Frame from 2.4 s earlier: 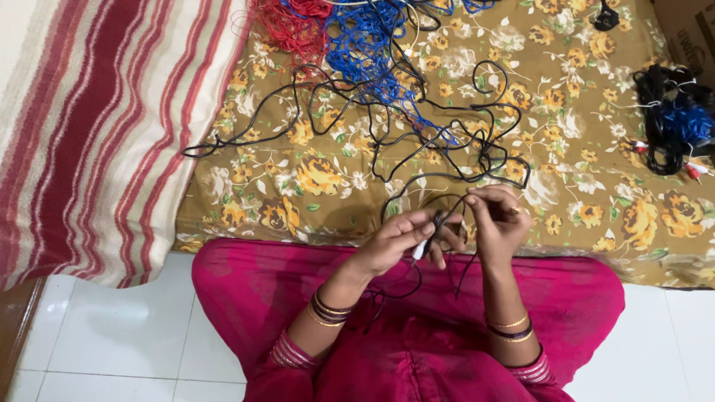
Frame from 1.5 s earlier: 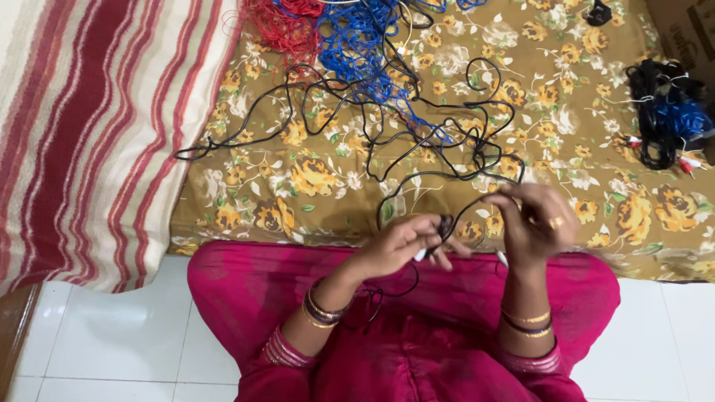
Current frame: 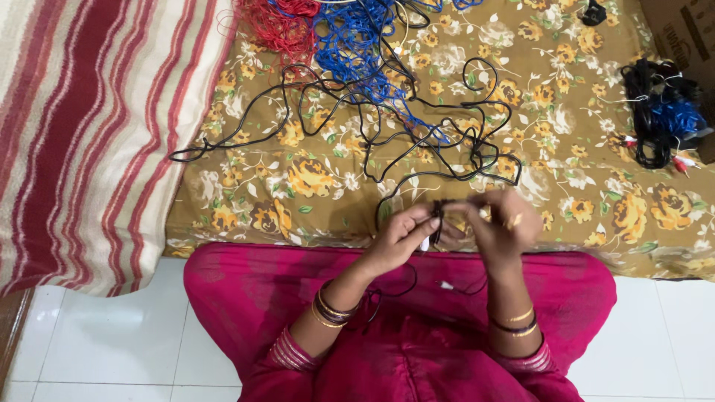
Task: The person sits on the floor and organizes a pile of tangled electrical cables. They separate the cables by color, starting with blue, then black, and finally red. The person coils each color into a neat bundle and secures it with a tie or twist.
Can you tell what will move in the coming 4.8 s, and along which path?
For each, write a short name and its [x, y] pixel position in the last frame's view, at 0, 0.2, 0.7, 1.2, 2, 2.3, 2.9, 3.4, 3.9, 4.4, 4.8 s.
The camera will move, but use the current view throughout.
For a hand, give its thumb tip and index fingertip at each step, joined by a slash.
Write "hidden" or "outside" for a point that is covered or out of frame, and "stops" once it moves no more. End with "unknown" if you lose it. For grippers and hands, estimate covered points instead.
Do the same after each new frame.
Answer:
black cable with white plugs: [436, 220] [433, 220] [373, 172] [433, 224] [438, 241] [423, 227] [403, 208] [417, 223] [422, 221] stops
left hand: [436, 219]/[451, 201] [421, 216]/[443, 209] [378, 181]/[384, 162] [424, 224]/[447, 213] [434, 239]/[457, 238] [397, 215]/[423, 221] [386, 200]/[404, 202] [400, 209]/[412, 221] [406, 208]/[420, 219] [402, 204]/[417, 212] [408, 217]/[416, 215]
right hand: [460, 199]/[475, 204] [452, 193]/[457, 189] [419, 261]/[413, 244] [450, 196]/[453, 193] [465, 203]/[460, 205] [424, 217]/[423, 207] [422, 241]/[420, 229] [438, 217]/[435, 205] [440, 217]/[431, 209] [417, 239]/[421, 218] [447, 220]/[454, 214]

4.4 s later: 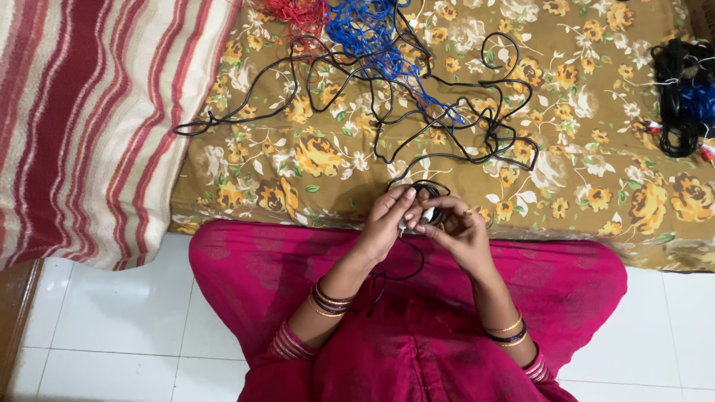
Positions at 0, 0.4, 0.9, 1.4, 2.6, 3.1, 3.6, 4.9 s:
black cable with white plugs: [428, 204] [427, 205] [430, 209] [432, 203] [423, 203] [428, 213] [438, 216] [434, 219]
left hand: [410, 191]/[426, 200] [416, 205]/[424, 203] [411, 195]/[424, 205] [422, 195]/[424, 199] [412, 194]/[409, 189] [415, 202]/[419, 196] [427, 211]/[429, 203] [434, 208]/[440, 189]
right hand: [424, 227]/[430, 206] [458, 209]/[465, 204] [439, 207]/[441, 201] [443, 206]/[444, 195] [427, 213]/[436, 207] [450, 211]/[457, 204] [448, 202]/[448, 198] [444, 211]/[448, 205]

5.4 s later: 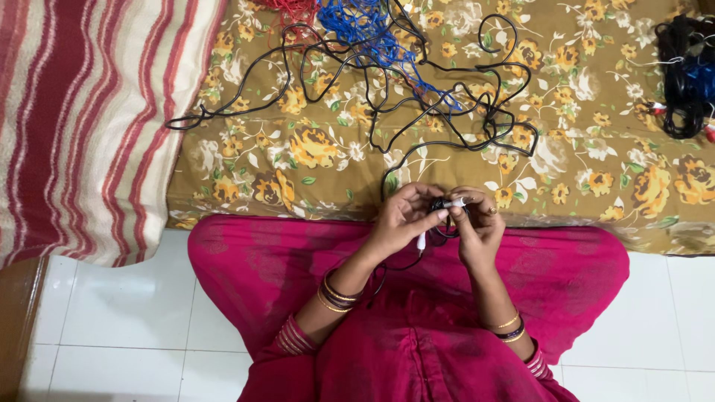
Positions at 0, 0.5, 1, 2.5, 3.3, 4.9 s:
black cable with white plugs: [442, 216] [454, 216] [562, 167] outside outside hidden
long loose black cable: [429, 107] [429, 107] [429, 107] [477, 111] [471, 138] [476, 81]
left hand: [439, 215]/[437, 195] [447, 217]/[446, 205] [566, 161]/[570, 126] [557, 193]/[561, 185] [384, 110]/[399, 101] [457, 229]/[457, 229]
right hand: [451, 205]/[457, 199] [474, 197]/[468, 197] [574, 180]/[578, 159] [557, 124]/[563, 114] [540, 182]/[560, 193] [480, 37]/[478, 42]

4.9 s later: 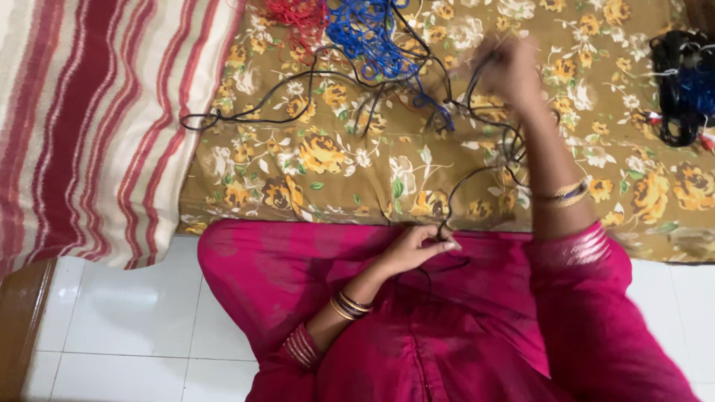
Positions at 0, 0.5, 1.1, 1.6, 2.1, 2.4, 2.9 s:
long loose black cable: [464, 106] [540, 79] [535, 68] stops
left hand: [451, 246]/[451, 246] [427, 181]/[431, 174] [430, 75]/[408, 59] [398, 153]/[389, 148] [426, 190]/[424, 169] [415, 181]/[414, 170] [419, 192]/[413, 172]

